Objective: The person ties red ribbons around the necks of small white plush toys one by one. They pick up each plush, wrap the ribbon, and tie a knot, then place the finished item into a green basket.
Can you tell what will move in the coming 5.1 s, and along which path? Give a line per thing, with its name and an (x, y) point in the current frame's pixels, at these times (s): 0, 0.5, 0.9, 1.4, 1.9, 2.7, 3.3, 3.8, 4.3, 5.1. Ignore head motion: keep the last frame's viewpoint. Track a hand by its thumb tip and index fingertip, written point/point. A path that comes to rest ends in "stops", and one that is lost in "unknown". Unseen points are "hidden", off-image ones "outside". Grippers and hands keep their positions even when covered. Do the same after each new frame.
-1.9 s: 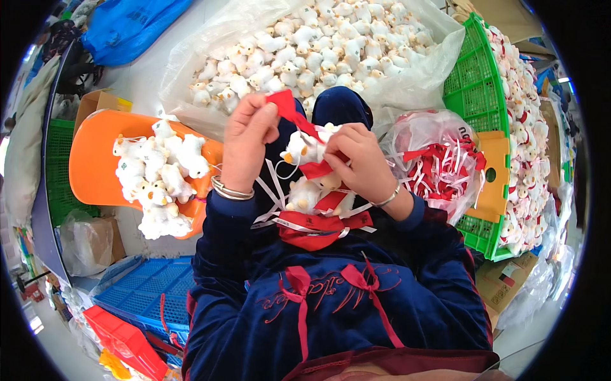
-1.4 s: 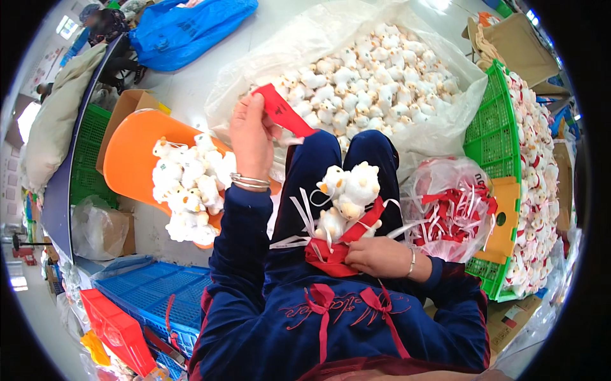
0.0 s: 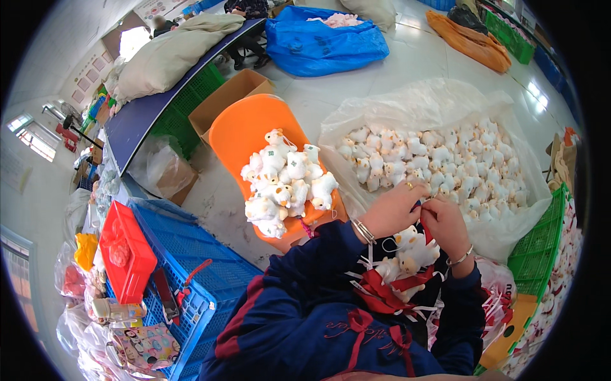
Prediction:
white plush sheep: (420, 255) (414, 251) (416, 257) (446, 230) (456, 217) (429, 216) (417, 220) (422, 216) (427, 229) (431, 232)
red ribbon with white ties: (424, 217) (402, 185) (386, 223) (385, 199) (423, 227) (430, 221) (436, 217) (437, 222) (438, 226) (431, 230)
left hand: (420, 209)/(423, 195) (392, 183)/(397, 187) (375, 215)/(377, 212) (374, 187)/(376, 193) (421, 225)/(420, 222) (428, 223)/(426, 208) (413, 215)/(421, 208) (424, 211)/(415, 216) (424, 224)/(406, 225) (430, 235)/(420, 229)
right hand: (425, 211)/(423, 210) (412, 252)/(421, 234) (418, 273)/(420, 239) (449, 238)/(443, 220) (468, 215)/(457, 201) (444, 226)/(444, 207) (432, 224)/(439, 207) (440, 216)/(439, 220) (441, 221)/(439, 224) (443, 229)/(443, 234)

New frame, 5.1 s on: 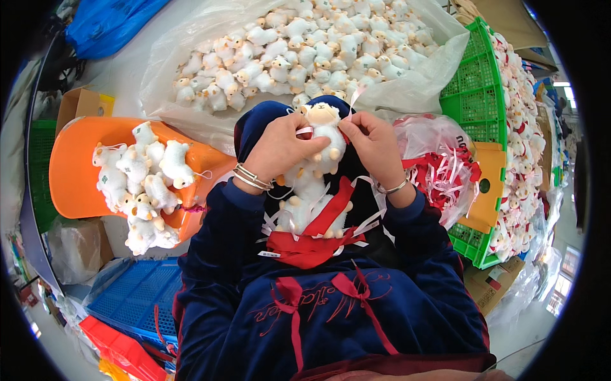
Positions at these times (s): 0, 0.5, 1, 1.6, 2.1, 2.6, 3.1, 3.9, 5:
red ribbon with white ties: (325, 132) (324, 130) (329, 116) (322, 120) (313, 120) (318, 118) (321, 120) (320, 117) (323, 111)
left hand: (327, 141)/(309, 137) (334, 141)/(317, 130) (320, 127)/(311, 129) (323, 129)/(326, 123) (325, 125)/(324, 123) (319, 117)/(311, 119) (318, 123)/(312, 123) (318, 120)/(312, 120) (315, 113)/(312, 110)
right hand: (341, 124)/(345, 128) (332, 128)/(340, 129) (333, 127)/(332, 125) (328, 129)/(326, 126) (333, 125)/(325, 111) (329, 118)/(332, 115) (335, 110)/(334, 108) (328, 101)/(328, 110) (339, 92)/(334, 101)

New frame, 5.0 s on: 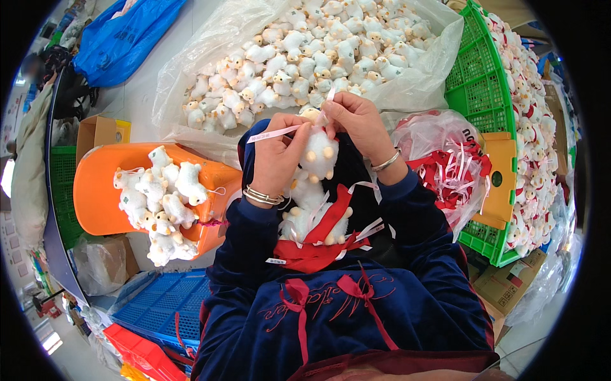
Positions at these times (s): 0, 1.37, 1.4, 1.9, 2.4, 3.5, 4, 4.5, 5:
red ribbon with white ties: (314, 124) (314, 127) (315, 127) (313, 131) (310, 135) (318, 131) (319, 131) (315, 132) (314, 132)
left hand: (306, 127)/(304, 124) (307, 132)/(303, 125) (307, 131)/(303, 124) (304, 130)/(304, 123) (310, 132)/(312, 128) (308, 138)/(308, 132) stops
right hand: (326, 103)/(324, 113) (321, 123)/(320, 128) (321, 129)/(320, 133) (321, 141)/(323, 139) (311, 130)/(314, 127) (324, 128)/(320, 120) (327, 112)/(333, 122) (314, 123)/(318, 125) (318, 128)/(314, 117)

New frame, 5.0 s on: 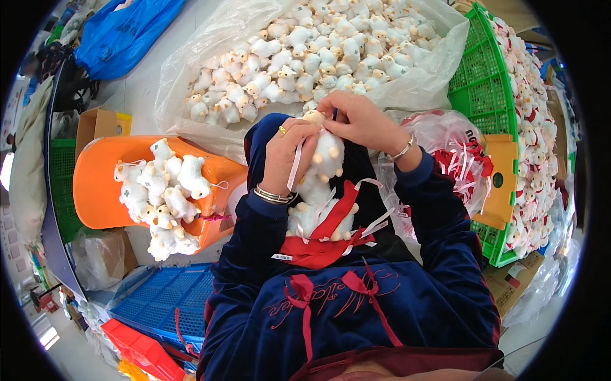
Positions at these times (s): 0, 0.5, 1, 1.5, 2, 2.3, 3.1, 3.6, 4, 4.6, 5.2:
white plush sheep: (327, 149) (326, 147) (324, 150) (320, 153) (323, 157) (321, 164) (322, 159) (322, 157) stops
red ribbon with white ties: (322, 128) (325, 128) (310, 131) (309, 135) (317, 143) (311, 139) (317, 136) (324, 134) (322, 137) (327, 133) (328, 135)
left hand: (315, 135)/(317, 129) (317, 139)/(308, 138) (307, 138)/(299, 140) (309, 141)/(301, 143) (313, 145)/(304, 145) (312, 140)/(310, 138) (319, 143)/(317, 145) (321, 143)/(321, 144) (320, 144)/(320, 144) (323, 138)/(322, 131) (319, 138)/(319, 138)
right hand: (326, 123)/(322, 112) (330, 120)/(344, 119) (316, 120)/(340, 125) (317, 105)/(334, 119) (318, 130)/(337, 134) (314, 141)/(317, 130) (320, 135)/(326, 135) (328, 129)/(328, 131) (325, 132)/(321, 134) (325, 126)/(328, 132) (334, 128)/(335, 128)

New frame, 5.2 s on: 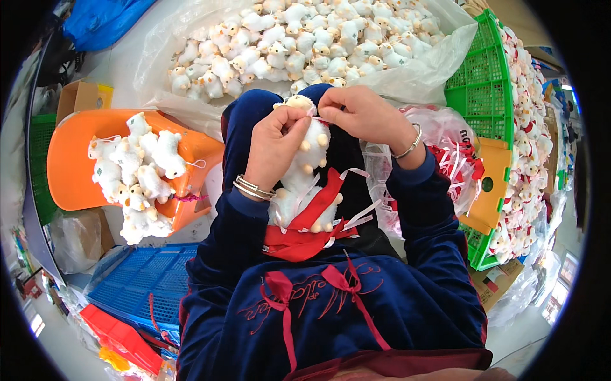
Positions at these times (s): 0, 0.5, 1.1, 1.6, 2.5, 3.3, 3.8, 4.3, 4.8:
left hand: (307, 120)/(307, 120) (303, 121)/(301, 122) (306, 130)/(304, 126) (310, 127)/(309, 122) (313, 119)/(315, 116) (323, 124)/(325, 120) (322, 119)/(323, 117) stops
right hand: (324, 111)/(325, 111) (324, 108)/(329, 105) (337, 115)/(338, 135) (326, 119)/(325, 131) (321, 117)/(315, 111) (325, 105)/(322, 104) (326, 112)/(324, 108) (335, 125)/(330, 121) (332, 123)/(328, 117)

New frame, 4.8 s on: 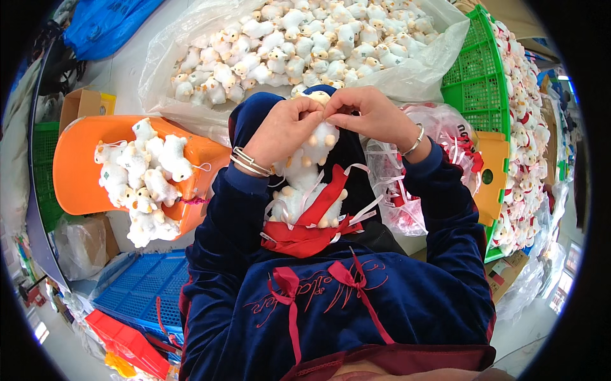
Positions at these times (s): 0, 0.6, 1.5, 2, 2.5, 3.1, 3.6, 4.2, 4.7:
red ribbon with white ties: (325, 119) (319, 117) (314, 127) (323, 124) (328, 126) (326, 129) (326, 133) (324, 127) (320, 118)
left hand: (321, 114)/(322, 116) (321, 111)/(320, 114) (317, 118)/(317, 120) (319, 124)/(321, 121) (324, 128)/(325, 119) (322, 131)/(323, 122) (319, 133)/(318, 124) (320, 126)/(319, 119) (317, 124)/(313, 121)

